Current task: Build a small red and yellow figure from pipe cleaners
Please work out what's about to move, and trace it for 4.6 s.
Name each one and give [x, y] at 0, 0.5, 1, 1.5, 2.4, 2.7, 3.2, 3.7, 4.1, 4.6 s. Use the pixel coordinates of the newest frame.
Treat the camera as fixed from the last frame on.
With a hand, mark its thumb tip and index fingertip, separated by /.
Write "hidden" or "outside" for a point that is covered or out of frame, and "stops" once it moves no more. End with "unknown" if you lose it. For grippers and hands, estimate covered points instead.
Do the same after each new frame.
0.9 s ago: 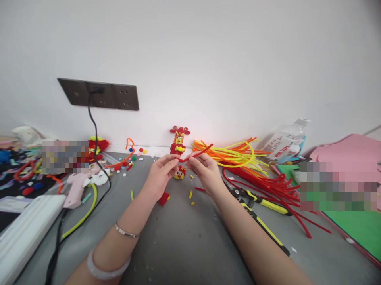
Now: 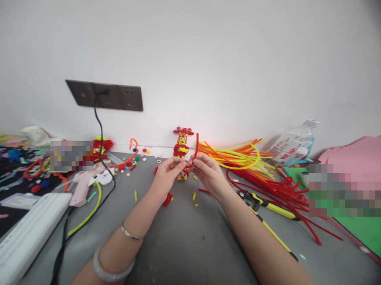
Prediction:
red pipe cleaner: [196, 153] [193, 155] [196, 159] [193, 156] [207, 165] [207, 164] stops
left hand: [189, 161]/[187, 164] [183, 157]/[179, 159] [184, 157]/[180, 160] [183, 157]/[180, 163] [188, 161]/[184, 163] [186, 159]/[182, 162] [192, 166]/[189, 167] [193, 169]/[190, 163] [189, 167]/[189, 168] [189, 166]/[189, 169]
right hand: [195, 160]/[193, 159] [192, 161]/[191, 162] [183, 171]/[185, 167] [184, 170]/[186, 167] [189, 163]/[201, 166] [191, 162]/[202, 165] stops

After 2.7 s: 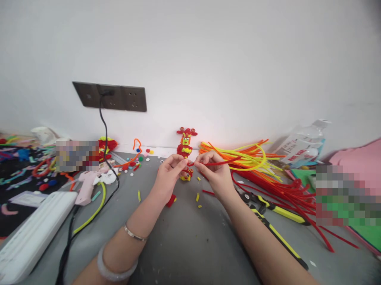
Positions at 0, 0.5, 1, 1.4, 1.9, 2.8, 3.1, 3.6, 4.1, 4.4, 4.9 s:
red pipe cleaner: [211, 165] [216, 163] [215, 164] [215, 165] [214, 164] [206, 165] [209, 168] [208, 155] [208, 158] [209, 155] [201, 161]
left hand: [190, 159]/[185, 163] [195, 167]/[193, 168] [196, 170]/[193, 164] [193, 168]/[192, 169] [192, 166]/[193, 170] [191, 163]/[190, 158] [188, 160]/[186, 159] [193, 165]/[190, 164] [198, 173]/[197, 174] [196, 167]/[197, 168] [198, 171]/[198, 175]
right hand: [194, 163]/[205, 165] [196, 163]/[208, 164] [197, 161]/[207, 164] [196, 162]/[207, 166] [196, 162]/[206, 166] [195, 162]/[200, 162] [190, 166]/[193, 166] [195, 164]/[197, 161] [195, 167]/[197, 166] [196, 163]/[201, 162] [190, 166]/[196, 168]

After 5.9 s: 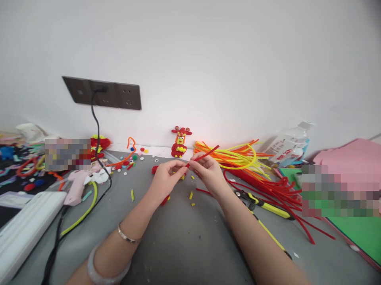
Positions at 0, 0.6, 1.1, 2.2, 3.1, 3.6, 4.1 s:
red pipe cleaner: [201, 158] [199, 160] [197, 161] [197, 159] [194, 164] [194, 164] [196, 166]
left hand: [188, 168]/[189, 170] [184, 168]/[185, 171] [187, 167]/[187, 169] [187, 164]/[186, 165] [184, 159]/[185, 161] [185, 162]/[183, 161] [190, 168]/[192, 165]
right hand: [189, 161]/[193, 161] [186, 162]/[190, 164] [189, 162]/[189, 166] [190, 161]/[191, 159] [187, 165]/[190, 168] [188, 165]/[192, 165] [188, 172]/[187, 166]

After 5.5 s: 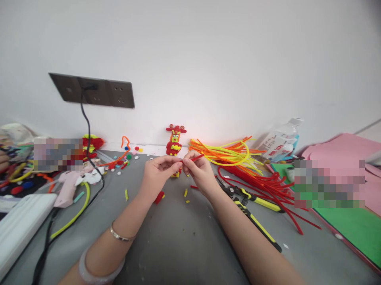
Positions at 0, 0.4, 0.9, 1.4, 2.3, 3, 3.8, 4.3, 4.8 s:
red pipe cleaner: [190, 161] [186, 159] [186, 158] [186, 157] [182, 164] [181, 162] [180, 160] [185, 167] [183, 165]
right hand: [184, 158]/[185, 162] [185, 160]/[184, 160] [182, 159]/[182, 162] [184, 158]/[186, 160] [184, 158]/[186, 163] [182, 158]/[184, 164] [182, 160]/[181, 161] [187, 166]/[187, 168] [183, 165]/[182, 166]

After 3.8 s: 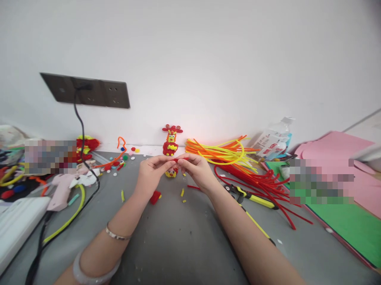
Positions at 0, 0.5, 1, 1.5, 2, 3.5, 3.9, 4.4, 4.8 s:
red pipe cleaner: [176, 161] [181, 167] [179, 165] [179, 162] [180, 168] [176, 165] stops
left hand: [175, 162]/[173, 160] [179, 166]/[181, 165] [177, 166]/[182, 163] [177, 165]/[178, 161] [180, 169]/[180, 168] [175, 160]/[173, 159] [175, 160]/[174, 157] [176, 160]/[174, 162] [176, 163]/[176, 163]
right hand: [178, 161]/[176, 161] [182, 166]/[183, 168] [179, 165]/[178, 166] [178, 163]/[179, 166] [182, 167]/[182, 169] [175, 168]/[178, 169] [177, 164]/[180, 166] stops

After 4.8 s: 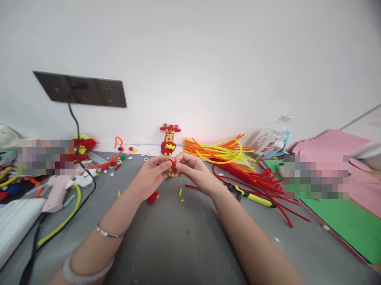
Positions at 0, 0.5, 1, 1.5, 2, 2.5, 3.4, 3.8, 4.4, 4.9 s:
red pipe cleaner: [173, 164] [173, 165] [174, 168] [178, 168] [181, 185] stops
red pipe cleaner: [195, 188] [195, 188] [195, 188] [195, 188] [211, 194] [223, 176] [195, 171] [193, 171] [182, 169] [183, 169]
left hand: [173, 162]/[173, 162] [175, 162]/[172, 166] [175, 163]/[174, 167] [179, 170]/[177, 170] [179, 177]/[178, 180] [179, 169]/[178, 177] [182, 173]/[179, 175] [182, 173]/[179, 174] [178, 167]/[175, 170] [176, 163]/[174, 168]
right hand: [175, 164]/[177, 167] [174, 167]/[178, 165] [176, 167]/[177, 166] [184, 172]/[181, 169] [188, 179]/[189, 181] [183, 170]/[181, 172] [183, 168]/[181, 172] [181, 169]/[181, 173] [182, 168]/[176, 169] [176, 170]/[173, 164]

